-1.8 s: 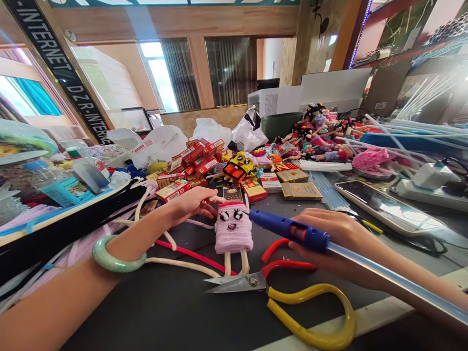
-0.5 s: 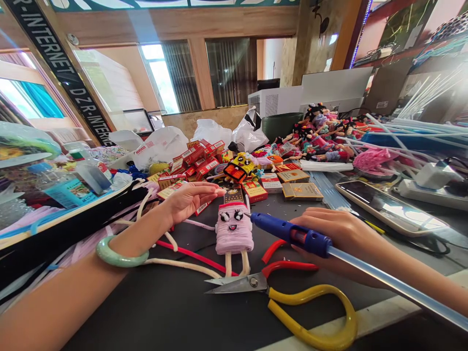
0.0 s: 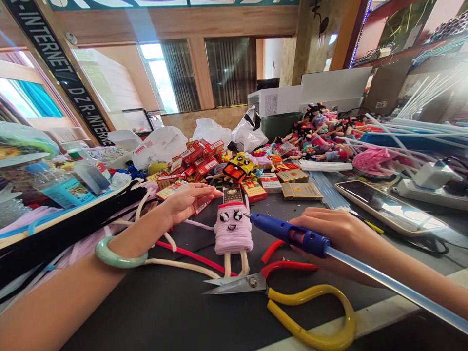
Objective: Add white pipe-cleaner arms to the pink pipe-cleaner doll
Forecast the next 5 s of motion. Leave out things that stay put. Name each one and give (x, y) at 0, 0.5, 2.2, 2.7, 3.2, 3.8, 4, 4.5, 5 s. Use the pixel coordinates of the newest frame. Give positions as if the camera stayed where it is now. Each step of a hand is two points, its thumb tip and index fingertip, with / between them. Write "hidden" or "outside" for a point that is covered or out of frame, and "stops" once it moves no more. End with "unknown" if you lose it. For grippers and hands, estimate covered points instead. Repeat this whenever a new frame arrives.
pink pipe-cleaner doll: (233, 230) (233, 230) (229, 230) (223, 217) (219, 218) (216, 221) (214, 222) (212, 225) (212, 226)
blue hot glue gun: (292, 233) (290, 236) (297, 234) (298, 233) (298, 238) (262, 259) (249, 263) (238, 268) (240, 269)
left hand: (214, 186)/(217, 188) (227, 200)/(217, 203) (212, 199)/(200, 215) (218, 192)/(228, 200) (220, 182)/(223, 196) (222, 183)/(223, 198) (220, 183)/(221, 200) stops
right hand: (295, 244)/(285, 239) (295, 242)/(285, 240) (299, 242)/(287, 237) (298, 241)/(283, 234) (297, 247)/(282, 242) (272, 257)/(267, 256) (269, 256)/(267, 259) (269, 256)/(272, 263) (271, 254)/(278, 264)

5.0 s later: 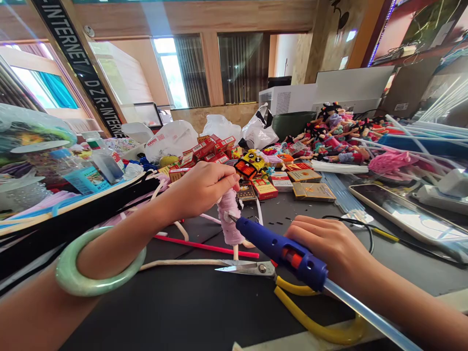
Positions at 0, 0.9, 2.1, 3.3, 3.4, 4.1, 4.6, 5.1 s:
pink pipe-cleaner doll: (230, 216) (230, 216) (230, 216) (237, 201) (238, 198) (293, 273) (300, 240) (303, 241)
blue hot glue gun: (284, 252) (285, 253) (311, 202) (325, 195) stops
red and yellow scissors: (273, 270) (273, 270) (273, 270) (269, 255) (269, 254) (264, 249) stops
short white pipe-cleaner arm: hidden hidden hidden hidden hidden hidden (251, 212) (269, 216)
left hand: (238, 177)/(236, 196) (237, 177)/(234, 196) (237, 177)/(231, 196) (233, 167)/(228, 182) (231, 164)/(228, 179) (279, 220)/(275, 246) (259, 184)/(246, 209) (273, 201)/(256, 223)
right hand: (287, 249)/(292, 259) (288, 249)/(300, 265) (300, 218)/(319, 225) (295, 289)/(288, 272) (295, 291)/(290, 283) (299, 280)/(266, 248) (293, 251)/(285, 225) (294, 257)/(293, 228)

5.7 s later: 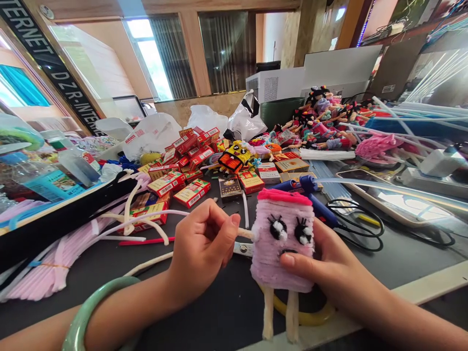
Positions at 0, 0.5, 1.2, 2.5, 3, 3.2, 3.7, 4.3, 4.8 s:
left hand: (237, 218)/(222, 238) (243, 223)/(227, 243) (249, 219)/(230, 240) (238, 211)/(233, 231) (247, 222)/(237, 235) (247, 222)/(237, 235) (254, 220)/(237, 237) (258, 219)/(235, 239) (258, 219)/(236, 240)
right hand: (274, 259)/(269, 223) (270, 260)/(269, 223) (269, 268)/(269, 225) (272, 259)/(276, 220) (271, 259)/(276, 221) (271, 257)/(276, 222) stops

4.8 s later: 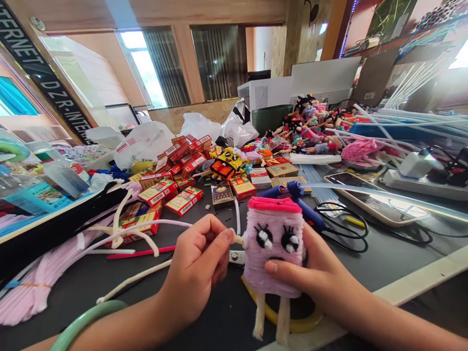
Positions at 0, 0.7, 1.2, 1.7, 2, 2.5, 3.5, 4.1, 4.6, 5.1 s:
right hand: (260, 266)/(263, 227) (259, 268)/(260, 226) (259, 269)/(258, 227) (257, 271)/(256, 225) stops

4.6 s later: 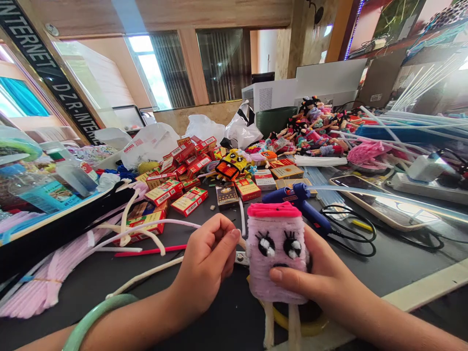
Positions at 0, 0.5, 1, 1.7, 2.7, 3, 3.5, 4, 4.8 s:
short white pipe-cleaner arm: (242, 242) (243, 241) (242, 240) (240, 234) (242, 240) (241, 240) (241, 239) (241, 240) (239, 230)
left hand: (248, 226)/(233, 245) (249, 228)/(233, 246) (245, 226)/(231, 243) (239, 218)/(233, 235) (246, 227)/(233, 246) (243, 225)/(231, 246) (245, 225)/(232, 245) (245, 223)/(233, 244) (233, 234)/(224, 263)
right hand: (264, 272)/(262, 228) (264, 273)/(263, 231) (265, 269)/(265, 229) (265, 267)/(266, 227) (264, 268)/(267, 228) (264, 268)/(266, 228) (263, 264)/(265, 229) (263, 267)/(267, 230) (264, 262)/(270, 229)

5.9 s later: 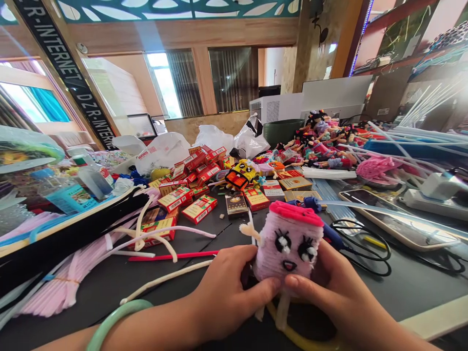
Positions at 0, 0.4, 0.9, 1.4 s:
pink pipe-cleaner doll: (287, 249) (289, 249) (276, 240) (257, 225)
short white pipe-cleaner arm: (250, 231) (251, 227) (242, 219) (229, 207)
left hand: (281, 281)/(268, 285) (274, 278)/(267, 280) (267, 265)/(266, 267) (260, 237)/(256, 242)
right hand: (280, 276)/(275, 246) (281, 278)/(271, 244) (285, 270)/(274, 239) (286, 271)/(281, 230)

